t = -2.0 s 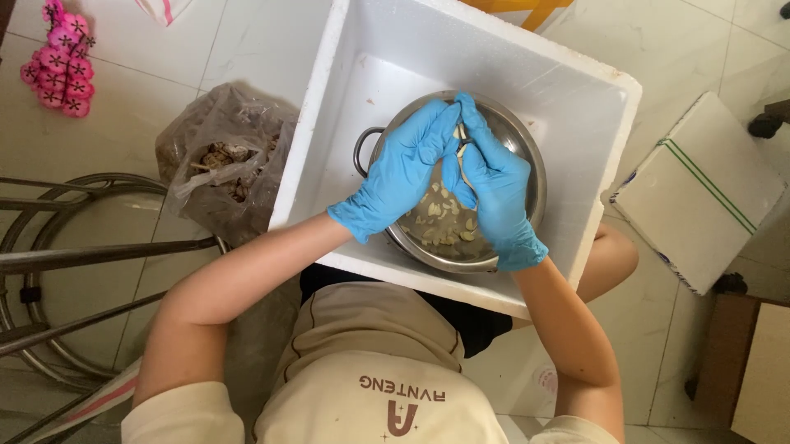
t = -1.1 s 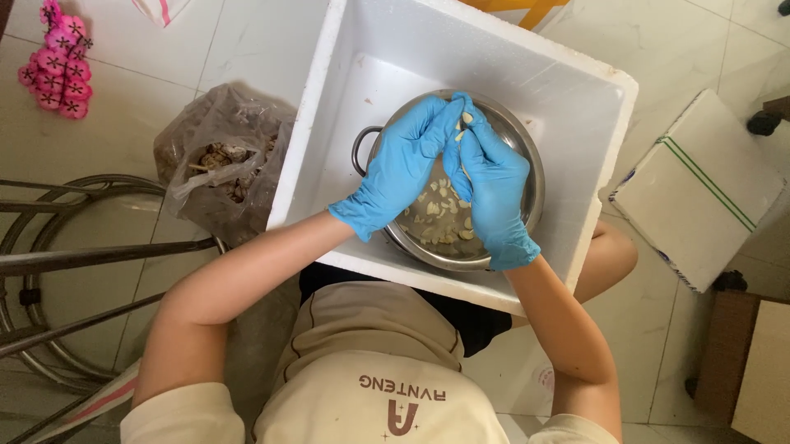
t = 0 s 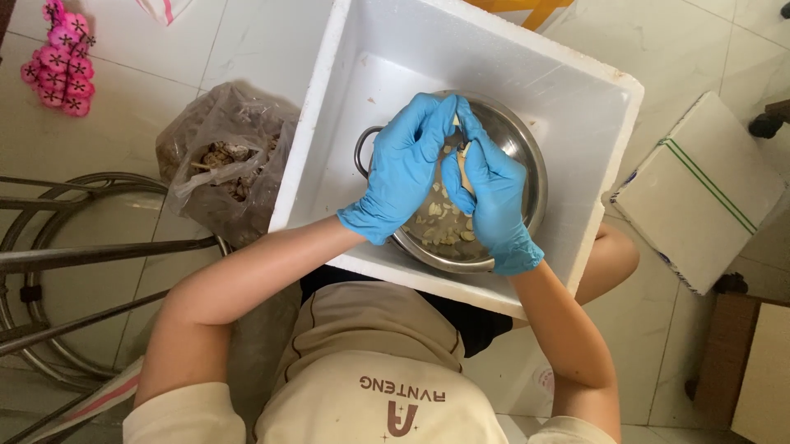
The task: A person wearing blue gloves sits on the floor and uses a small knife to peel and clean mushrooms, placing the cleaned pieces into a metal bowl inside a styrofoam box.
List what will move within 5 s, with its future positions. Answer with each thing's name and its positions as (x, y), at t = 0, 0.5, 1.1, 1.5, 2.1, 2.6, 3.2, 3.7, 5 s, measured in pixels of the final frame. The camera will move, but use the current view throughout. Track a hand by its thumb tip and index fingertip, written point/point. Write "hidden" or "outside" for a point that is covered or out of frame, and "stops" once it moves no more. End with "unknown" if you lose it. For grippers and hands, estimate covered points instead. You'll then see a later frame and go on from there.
left hand: (447, 121)/(460, 113) (449, 120)/(461, 118) (452, 138)/(454, 122) (453, 148)/(446, 116) (455, 142)/(445, 108) (450, 130)/(446, 100) (447, 145)/(441, 110) (443, 144)/(435, 112) (443, 128)/(448, 106)

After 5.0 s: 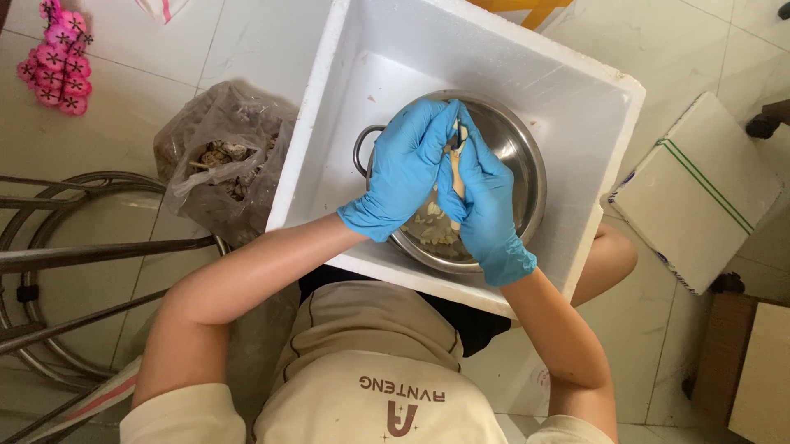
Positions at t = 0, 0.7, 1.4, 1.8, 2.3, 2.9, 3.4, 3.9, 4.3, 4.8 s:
small knife with wooden handle: (456, 155) (457, 154) (455, 153) (456, 154) (458, 154) (461, 152) (496, 138) (499, 149) (501, 157) (480, 156)
left hand: (442, 128)/(448, 107) (442, 125)/(451, 108) (445, 124)/(458, 113) (446, 124)/(461, 118) (451, 131)/(464, 129) (456, 124)/(463, 136) (461, 122)/(446, 150) (450, 119)/(437, 142) (453, 127)/(438, 148) (448, 112)/(441, 133)
right hand: (462, 148)/(453, 127) (463, 153)/(451, 133) (464, 155)/(448, 135) (468, 152)/(457, 124) (469, 151)/(453, 128) (471, 147)/(450, 135) (504, 124)/(500, 89) (497, 147)/(498, 94) (484, 151)/(498, 100) (468, 159)/(474, 135)

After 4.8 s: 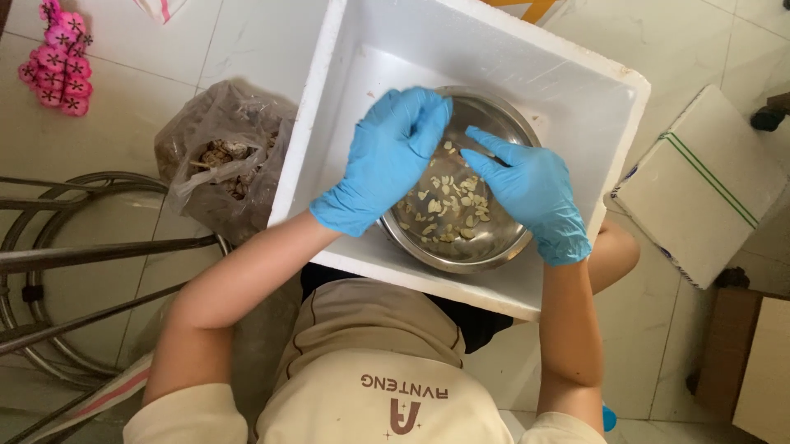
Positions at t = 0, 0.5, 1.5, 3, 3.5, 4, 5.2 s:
small knife with wooden handle: (479, 152) (461, 152) (446, 171) (532, 136) hidden hidden hidden
steel bowl of garlic slices: (459, 180) (459, 180) (459, 180) (454, 181) (569, 114) (777, 291) (635, 316)
left hand: (447, 108)/(440, 129) (139, 164)/(157, 162) (260, 212)/(200, 173) (248, 213)/(248, 202) (254, 211)/(251, 209) (250, 209)/(251, 213) (260, 207)/(256, 208)
right hand: (468, 155)/(473, 131) (443, 157)/(469, 169) (426, 180)/(447, 186) (507, 148)/(525, 156) (664, 130)/(675, 127) outside (643, 365)/(634, 388)

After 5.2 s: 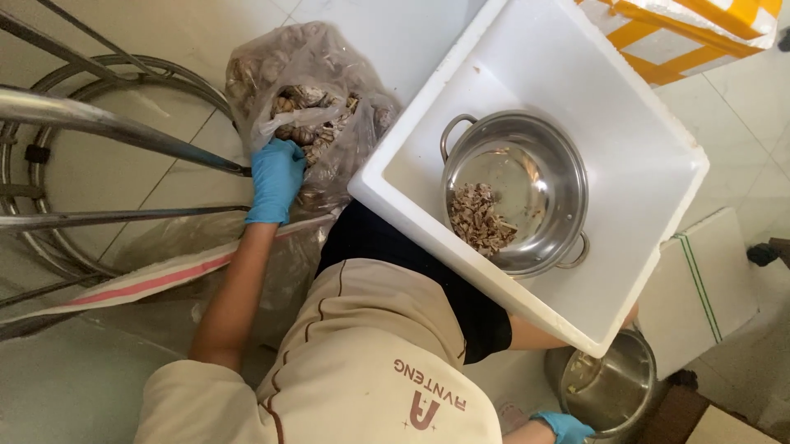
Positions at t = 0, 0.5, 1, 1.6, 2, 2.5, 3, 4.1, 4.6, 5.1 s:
small knife with wooden handle: hidden (601, 343) (523, 359) (665, 269) (605, 228) (626, 232) (649, 229) (708, 238) (634, 222) (631, 221)
steel bowl of garlic slices: (605, 382) (646, 394) stops
garlic bulb: hidden hidden hidden hidden (307, 127) (308, 140) (429, 206) (642, 194) (629, 182) (625, 193)
white styrofoam box: (531, 163) (531, 163) (529, 197) (540, 208) stops
left hand: (304, 155)/(299, 155) (304, 161)/(296, 153) (308, 158)/(300, 151) (345, 143)/(322, 99) (324, 129)/(313, 112) (321, 156)/(315, 139) (443, 236)/(461, 172) (635, 228)/(681, 177) (628, 202)/(675, 158) (626, 216)/(674, 173)
right hand: (592, 427)/outside (565, 324)/(607, 283) (526, 359)/(512, 324) (613, 257)/(628, 224) (565, 207)/(575, 186) (602, 206)/(599, 190) (619, 207)/(624, 175) (692, 215)/(741, 180) (639, 228)/(666, 177) (636, 231)/(654, 188)

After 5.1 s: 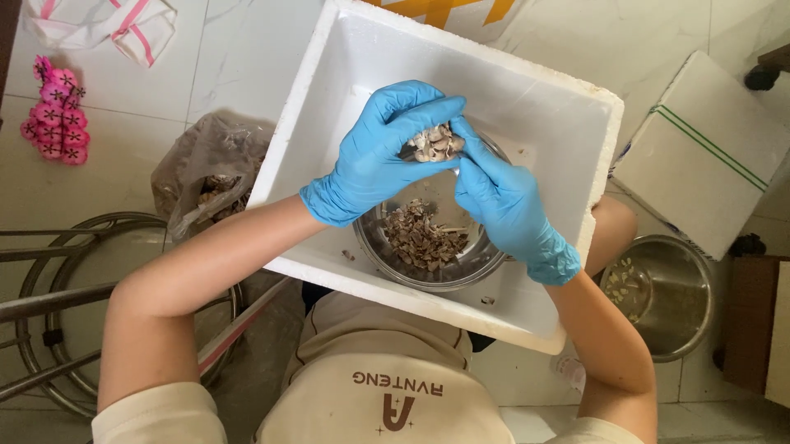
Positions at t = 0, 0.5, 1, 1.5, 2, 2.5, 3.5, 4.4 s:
small knife with wooden handle: (459, 160) (479, 167) (495, 151) (510, 139) (501, 149) (468, 167) (460, 175) (451, 171)
garlic bulb: (434, 141) (430, 146) (426, 144) (433, 184) (425, 169) (418, 187) hidden hidden
unpeeled garlic clove: hidden (464, 132) (482, 115) (502, 100) (489, 118) (462, 141) (456, 153) (442, 154)
left hand: (456, 158)/(455, 103) (455, 162)/(450, 112) (455, 163)/(444, 106) (430, 196)/(430, 174) (430, 180)/(431, 156) (461, 156)/(478, 118) (456, 137)/(448, 167) (439, 149)/(435, 170)
right hand: (466, 168)/(462, 121) (486, 147)/(454, 121) (504, 131)/(467, 111) (520, 118)/(485, 112) (512, 128)/(471, 118) (481, 160)/(461, 130) (467, 179)/(472, 126) (454, 174)/(453, 136)

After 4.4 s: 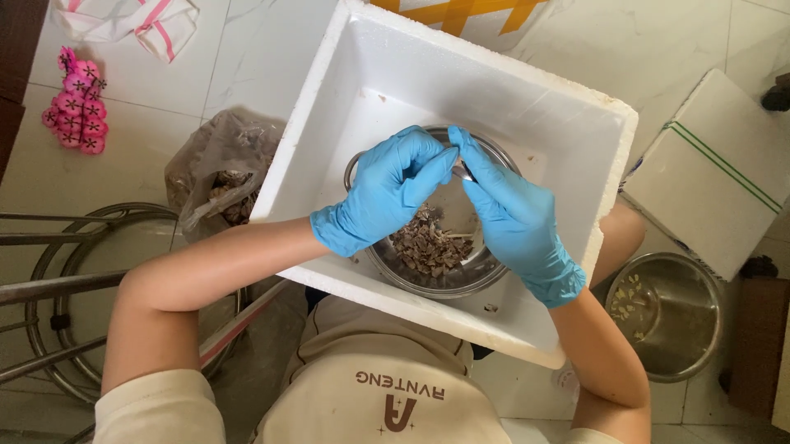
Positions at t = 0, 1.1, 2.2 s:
small knife with wooden handle: (463, 174) (474, 183) (479, 172)
unpeeled garlic clove: (454, 157) (471, 160) (464, 158)
left hand: (452, 151)/(446, 172) (476, 165)/(472, 171) (462, 167)/(471, 175)

